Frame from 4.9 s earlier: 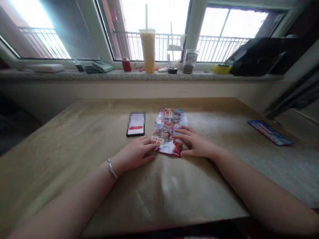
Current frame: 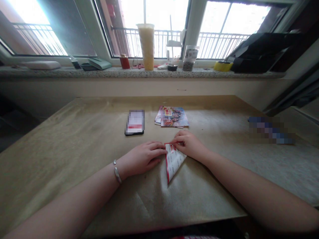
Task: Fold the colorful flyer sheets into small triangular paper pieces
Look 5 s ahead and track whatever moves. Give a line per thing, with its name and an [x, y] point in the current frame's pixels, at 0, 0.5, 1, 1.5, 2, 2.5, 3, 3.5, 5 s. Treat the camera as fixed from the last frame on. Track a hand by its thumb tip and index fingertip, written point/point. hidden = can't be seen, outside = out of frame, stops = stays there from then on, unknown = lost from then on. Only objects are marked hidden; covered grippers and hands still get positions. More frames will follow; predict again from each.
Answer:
right hand: [175, 144]/[170, 145] [174, 149]/[171, 151] [175, 161]/[179, 154] [175, 156]/[170, 148] [180, 162]/[171, 145] [183, 161]/[177, 142] [184, 159]/[181, 144] [185, 157]/[183, 145] [196, 143]/[195, 139]

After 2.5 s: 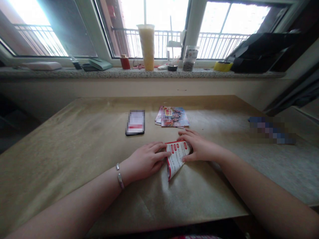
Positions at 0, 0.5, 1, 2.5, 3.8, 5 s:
colorful flyer sheet: [176, 155] [177, 155] [177, 155] [177, 155] [175, 153] [169, 141]
left hand: [164, 162]/[172, 155] [164, 162]/[172, 155] [164, 162]/[173, 155] [163, 163]/[173, 155] [160, 158]/[172, 149] [162, 155]/[170, 152]
right hand: [183, 161]/[178, 142] [185, 159]/[181, 144] [186, 157]/[184, 145] [197, 143]/[195, 139] [187, 153]/[183, 151] [180, 148]/[170, 150]

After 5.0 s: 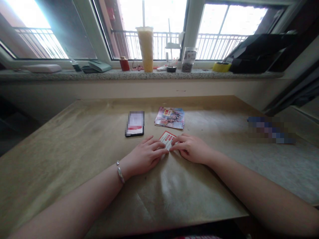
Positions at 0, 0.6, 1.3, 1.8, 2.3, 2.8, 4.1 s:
left hand: [162, 156]/[169, 153] [162, 156]/[169, 153] [156, 155]/[164, 154] [153, 155]/[160, 155] [152, 152]/[158, 150] [147, 154]/[156, 150] [147, 148]/[148, 148]

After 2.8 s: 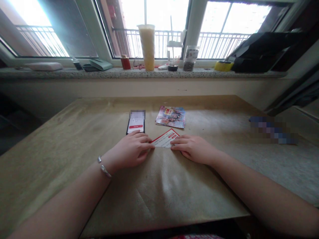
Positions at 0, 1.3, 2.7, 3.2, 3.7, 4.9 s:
left hand: [148, 152]/[156, 149] [148, 147]/[149, 147] [149, 153]/[153, 156] [144, 155]/[150, 158] unknown
right hand: [180, 150]/[171, 150] [178, 147]/[172, 149] [188, 145]/[180, 149] [194, 142]/[187, 147] [201, 140]/[193, 146] [183, 142]/[178, 138]

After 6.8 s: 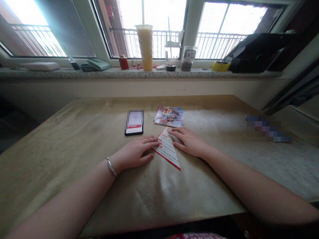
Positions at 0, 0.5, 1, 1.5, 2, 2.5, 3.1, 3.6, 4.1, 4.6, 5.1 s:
left hand: [153, 155]/[162, 145] [153, 159]/[162, 149] [157, 160]/[164, 149] [159, 157]/[164, 150] [156, 160]/[157, 139] [156, 158]/[163, 147] [156, 157]/[163, 146] [159, 163]/[166, 145] [156, 156]/[160, 142] [157, 154]/[162, 142] [158, 157]/[163, 145]
right hand: [173, 143]/[168, 133] [172, 165]/[163, 141] [175, 160]/[163, 149] [169, 158]/[168, 155] [174, 147]/[178, 150] [182, 139]/[187, 143] [178, 146]/[167, 146] [176, 150]/[167, 142] [180, 159]/[169, 146] [178, 158]/[170, 151] [180, 150]/[175, 154]

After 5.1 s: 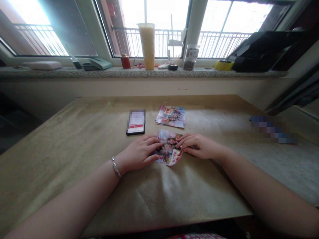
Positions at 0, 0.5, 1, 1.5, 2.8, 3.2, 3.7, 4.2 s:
colorful flyer sheet: [169, 147] [175, 153] [174, 154] stops
left hand: [160, 157]/[166, 145] [160, 161]/[167, 151] [161, 162]/[169, 152] [159, 152]/[166, 142] [163, 150]/[168, 144] stops
right hand: [183, 151]/[178, 154] [189, 143]/[185, 147] [179, 140]/[177, 144] [176, 140]/[174, 141] [173, 147]/[165, 141] stops

